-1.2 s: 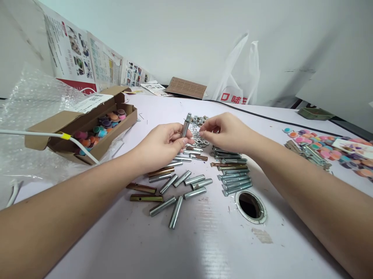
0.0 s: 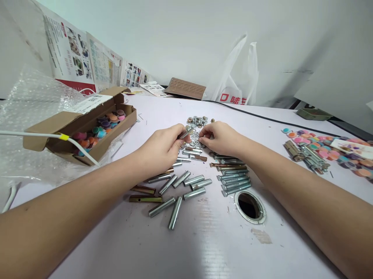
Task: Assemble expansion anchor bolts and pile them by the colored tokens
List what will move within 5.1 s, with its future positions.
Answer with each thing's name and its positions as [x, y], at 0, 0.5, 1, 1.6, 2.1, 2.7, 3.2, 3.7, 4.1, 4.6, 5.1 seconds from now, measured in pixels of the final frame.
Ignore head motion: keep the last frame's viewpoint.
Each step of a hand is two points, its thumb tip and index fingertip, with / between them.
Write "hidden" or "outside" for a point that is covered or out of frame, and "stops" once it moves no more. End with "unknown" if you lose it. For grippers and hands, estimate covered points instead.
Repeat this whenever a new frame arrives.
silver expansion anchor bolt with sleeve: [184, 135] [183, 133] [184, 133] [183, 135] [183, 135] [182, 134] [186, 128] [189, 125] [191, 126] [187, 113] [191, 126]
small hex nut: hidden hidden hidden hidden [200, 122] [191, 118] [196, 120] [199, 115] [200, 120] [201, 106] [203, 123]
left hand: [183, 140]/[188, 143] [182, 140]/[187, 143] [183, 140]/[186, 143] [184, 140]/[187, 143] [182, 140]/[184, 144] [180, 140]/[185, 143] [180, 138]/[185, 141] [186, 134]/[189, 144] [185, 134]/[187, 147] [179, 116]/[189, 132] [182, 131]/[180, 145]
right hand: [202, 141]/[201, 142] [200, 125]/[203, 132] [191, 123]/[205, 138] [201, 127]/[201, 124] [202, 121]/[203, 124] [194, 123]/[195, 109] [197, 122]/[198, 124] [202, 118]/[194, 114] [199, 116]/[200, 122] [212, 105]/[195, 105] [198, 113]/[207, 128]

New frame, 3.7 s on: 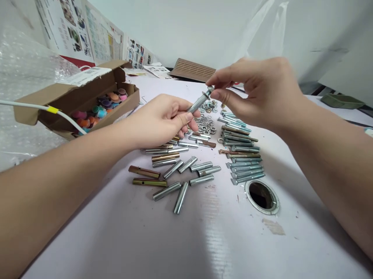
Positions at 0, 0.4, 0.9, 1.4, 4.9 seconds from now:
silver expansion anchor bolt with sleeve: [198, 103] [201, 106] [198, 87] [201, 103] [205, 96]
small hex nut: [211, 90] [211, 98] [217, 75] [216, 100] [220, 94]
left hand: [194, 114]/[197, 127] [193, 115]/[195, 130] [187, 91]/[198, 111] [191, 110]/[187, 127] [201, 101]/[187, 125]
right hand: [215, 94]/[206, 90] [211, 92]/[211, 100] [231, 72]/[208, 74] [211, 86]/[220, 107] [220, 81]/[229, 115]

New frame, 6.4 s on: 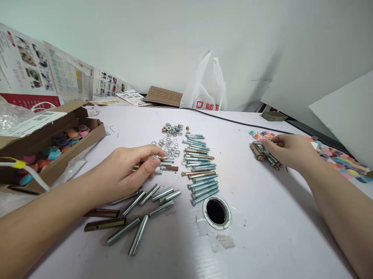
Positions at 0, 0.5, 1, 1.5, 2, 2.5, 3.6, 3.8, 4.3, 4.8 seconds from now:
silver expansion anchor bolt with sleeve: [261, 145] [256, 145] [254, 148] hidden hidden hidden hidden hidden hidden hidden
silver anchor sleeve: [170, 197] [170, 197] [170, 197] [170, 197] [170, 197] [168, 240] [164, 194] [169, 195] [179, 172] [207, 146]
silver anchor sleeve: [161, 208] [161, 208] [161, 208] [161, 208] [161, 208] [157, 234] [135, 226] stops
left hand: [160, 160]/[163, 159] [160, 164]/[164, 164] [162, 164]/[163, 165] [163, 193]/[152, 197] [161, 195]/[163, 201] [166, 182]/[165, 183] [149, 153]/[147, 148] [141, 148]/[139, 139] [153, 163]/[153, 155] [153, 160]/[154, 155]
right hand: [262, 142]/[267, 147] [260, 148]/[267, 151] [273, 138]/[274, 134] [205, 178]/[201, 171] [195, 189]/[190, 182] [160, 257]/[172, 235] [177, 206]/[161, 203] [180, 204]/[171, 204] [183, 179]/[177, 162] [207, 150]/[208, 148]

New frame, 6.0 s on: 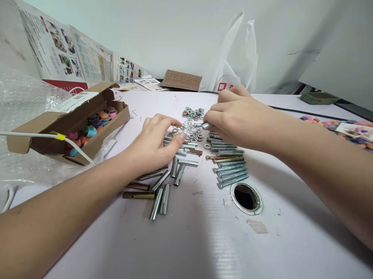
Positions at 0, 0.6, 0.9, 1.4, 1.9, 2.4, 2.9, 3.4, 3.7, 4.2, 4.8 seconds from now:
silver threaded bolt: hidden [180, 120] [181, 116] [185, 117] [188, 124] [185, 118] [184, 119] [187, 129] [190, 126] [179, 122] [159, 116]
silver anchor sleeve: [206, 126] [196, 109] [193, 110] [197, 110] [200, 110] [200, 109] [203, 107] [197, 125] [201, 120] [179, 121] [159, 116]
left hand: [182, 136]/[181, 128] [180, 124]/[179, 138] [178, 121]/[175, 135] [178, 125]/[176, 137] [180, 131]/[179, 142] [176, 127]/[177, 137] [177, 128]/[176, 140] [188, 131]/[192, 127] [188, 135]/[191, 140] [190, 138]/[189, 137] [188, 128]/[179, 139]
right hand: [209, 126]/[221, 132] [185, 121]/[199, 120] [188, 115]/[194, 126] [198, 84]/[203, 108] [199, 92]/[193, 106] [200, 92]/[196, 106] [192, 112]/[188, 115] [189, 135]/[179, 132] [174, 131]/[184, 122] [171, 116]/[180, 128] [183, 118]/[185, 127]

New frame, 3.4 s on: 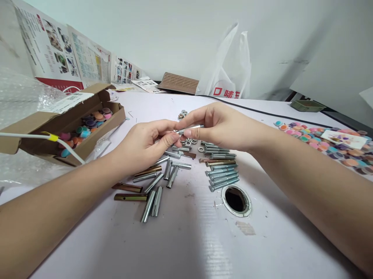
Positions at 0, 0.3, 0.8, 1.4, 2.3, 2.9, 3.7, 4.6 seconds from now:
silver threaded bolt: [181, 133] [184, 130] [173, 126] [154, 119] [155, 126] [168, 133] [169, 134] [158, 123]
silver anchor sleeve: [191, 129] [194, 124] [173, 124] [154, 119] [155, 126] [168, 133] [169, 134] [158, 123]
left hand: [182, 135]/[186, 131] [182, 138]/[185, 144] [183, 141]/[184, 141] [182, 132]/[174, 142] [180, 138]/[153, 155] [176, 144]/[151, 154] [173, 142]/[156, 153] [167, 130]/[151, 143]
right hand: [182, 138]/[173, 135] [168, 135]/[178, 126] [164, 121]/[174, 132] [178, 122]/[179, 131] [190, 140]/[188, 141] [167, 107]/[173, 122] [169, 117]/[176, 130] [168, 164]/[176, 166]

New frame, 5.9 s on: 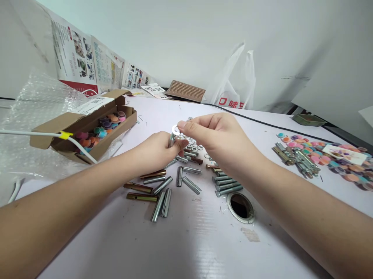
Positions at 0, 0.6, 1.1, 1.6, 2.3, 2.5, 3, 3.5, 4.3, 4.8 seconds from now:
silver threaded bolt: [172, 139] [166, 132] [163, 132] [165, 133] [169, 138] [169, 137] [171, 139] [169, 141] [166, 143] [166, 141]
flat metal washer: [176, 129] [166, 132] [163, 133] [165, 133] [169, 137] [169, 137] [171, 138] [171, 140] hidden hidden
left hand: [188, 141]/[180, 156] [186, 136]/[180, 151] [184, 133]/[177, 150] [182, 134]/[177, 150] [179, 136]/[175, 152] [181, 137]/[177, 153] [184, 139]/[179, 155] [178, 142]/[168, 154] [163, 149]/[158, 154] [161, 145]/[157, 146]
right hand: [178, 126]/[185, 145] [191, 127]/[195, 136] [188, 136]/[186, 137] [188, 126]/[187, 130] [170, 123]/[168, 130] [196, 118]/[195, 125] [197, 130]/[199, 130] [198, 133]/[198, 133] [175, 143]/[167, 141] [180, 142]/[169, 139]

